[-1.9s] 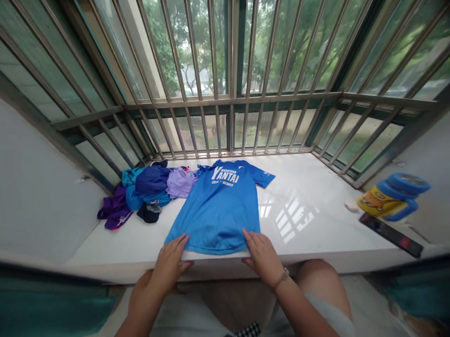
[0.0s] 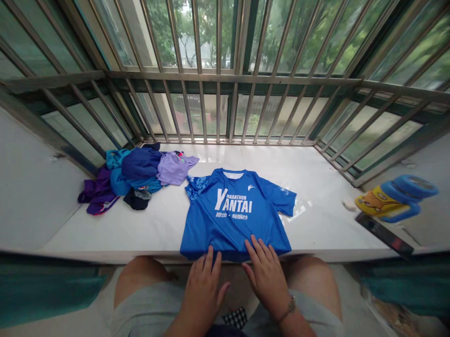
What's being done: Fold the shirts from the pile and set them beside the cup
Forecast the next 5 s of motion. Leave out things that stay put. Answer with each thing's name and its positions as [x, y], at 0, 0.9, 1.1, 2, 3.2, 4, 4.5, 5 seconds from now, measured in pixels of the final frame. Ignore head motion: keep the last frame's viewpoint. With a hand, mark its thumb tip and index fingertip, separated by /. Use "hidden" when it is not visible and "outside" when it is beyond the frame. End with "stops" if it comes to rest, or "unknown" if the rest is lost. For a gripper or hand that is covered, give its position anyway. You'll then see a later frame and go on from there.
blue Yantai marathon T-shirt: [235, 213] [236, 214] [238, 215] [245, 216] [250, 212] [253, 210] [256, 212] [244, 216]
left hand: [220, 277]/[222, 256] [211, 235]/[208, 217] [198, 210]/[200, 203] [206, 197]/[205, 193] [172, 215]/[177, 205] [205, 208]/[205, 207] [202, 216]/[202, 210] [198, 211]/[199, 211]
right hand: [244, 262]/[244, 241] [256, 207]/[259, 196] [264, 197]/[267, 188] [277, 199]/[285, 193] [202, 185]/[205, 174] [217, 170]/[213, 170] [223, 167]/[217, 171] [218, 172]/[218, 173]

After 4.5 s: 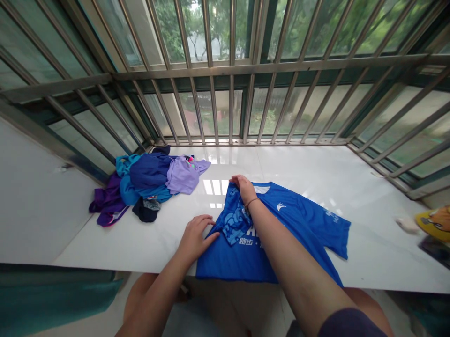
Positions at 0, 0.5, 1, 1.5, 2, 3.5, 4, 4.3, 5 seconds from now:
blue Yantai marathon T-shirt: [280, 229] [265, 234] [264, 232] [261, 229] [259, 230] [258, 235] stops
left hand: [215, 231]/[214, 225] [211, 226]/[211, 226] [213, 227]/[215, 222] [205, 223]/[211, 216] [208, 220]/[211, 219] [212, 221]/[211, 215] stops
right hand: [237, 173]/[231, 178] [231, 179]/[232, 179] [230, 188]/[228, 181] [220, 182]/[217, 180] [242, 227]/[237, 211] [324, 218]/[333, 222] [315, 209]/[318, 207] [272, 237]/[270, 227] [317, 250]/[311, 239]

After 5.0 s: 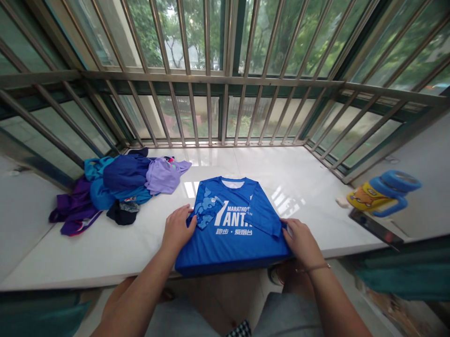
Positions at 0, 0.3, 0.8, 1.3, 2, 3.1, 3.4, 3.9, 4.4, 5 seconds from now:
left hand: [194, 216]/[194, 211] [194, 216]/[193, 211] [194, 216]/[193, 211] [194, 216]/[193, 212] [193, 216]/[193, 212] [265, 193]/[266, 193] [254, 205]/[250, 203] [250, 205]/[251, 202] [247, 199]/[250, 200] [263, 217]/[264, 214]
right hand: [283, 228]/[279, 221] [273, 226]/[271, 228] [258, 191]/[252, 188] [258, 186]/[255, 186] [267, 183]/[264, 182] [278, 225]/[277, 225] [274, 230]/[269, 225] [269, 230]/[271, 226] [276, 226]/[272, 223] [286, 224]/[282, 222]

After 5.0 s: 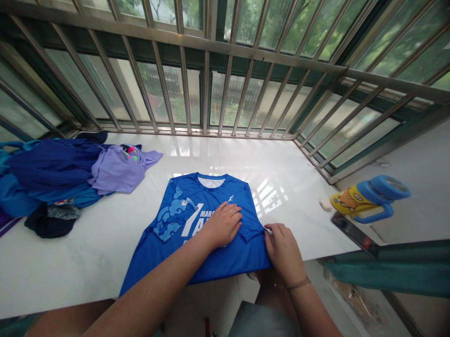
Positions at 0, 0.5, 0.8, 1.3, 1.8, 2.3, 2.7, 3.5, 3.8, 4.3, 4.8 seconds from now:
blue Yantai marathon T-shirt: [202, 232] [201, 231] [203, 230] [207, 230] [207, 230] [201, 218] [195, 228] [200, 232] [200, 232] [199, 232] [200, 224]
left hand: [240, 223]/[243, 219] [241, 226]/[243, 222] [230, 210]/[234, 209] [177, 181]/[174, 181] [177, 181]/[172, 180] [171, 152]/[168, 153] [157, 185]/[156, 186] [162, 197]/[158, 191] [156, 192]/[158, 185] [161, 184]/[166, 178] [164, 171]/[161, 172]
right hand: [266, 232]/[262, 229] [259, 228]/[256, 222] [249, 219]/[247, 212] [246, 185]/[247, 187] [239, 184]/[241, 185] [236, 156]/[237, 157] [248, 177]/[248, 179] [245, 202]/[249, 198] [247, 204]/[248, 201] [243, 188]/[243, 186] [243, 171]/[240, 172]

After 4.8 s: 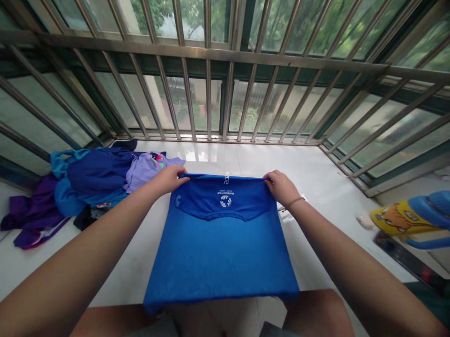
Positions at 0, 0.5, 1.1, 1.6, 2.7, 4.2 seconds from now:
blue Yantai marathon T-shirt: [223, 234] [225, 248] [224, 251] [224, 252] [221, 250] [221, 246]
left hand: [189, 178]/[186, 179] [175, 242]/[181, 239] [154, 242]/[155, 229] [178, 249]/[177, 233] [162, 238]/[163, 228] [174, 231]/[171, 213]
right hand: [266, 180]/[263, 180] [283, 242]/[275, 238] [289, 253]/[287, 245] [287, 251]/[287, 238] [276, 221]/[277, 221] [261, 219]/[269, 205]

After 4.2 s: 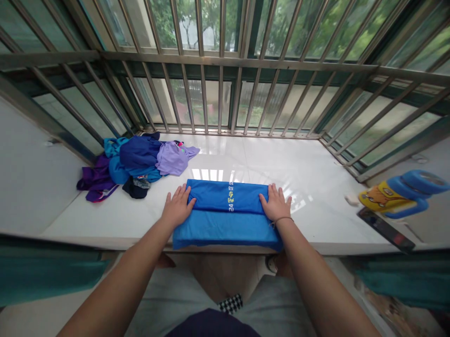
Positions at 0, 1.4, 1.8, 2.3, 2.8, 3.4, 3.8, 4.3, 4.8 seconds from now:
blue Yantai marathon T-shirt: [229, 213] [229, 207] [229, 207] [229, 207] [229, 207] [229, 207] [232, 208] [232, 204] [231, 217]
left hand: [193, 199]/[190, 188] [194, 187]/[192, 179] stops
right hand: [261, 193]/[269, 185] [261, 182]/[268, 176] [261, 182]/[268, 176] [261, 182]/[269, 176] [261, 182]/[268, 176] [261, 182]/[268, 176] [266, 179]/[267, 180] [274, 179]/[273, 180] [287, 242]/[278, 237]

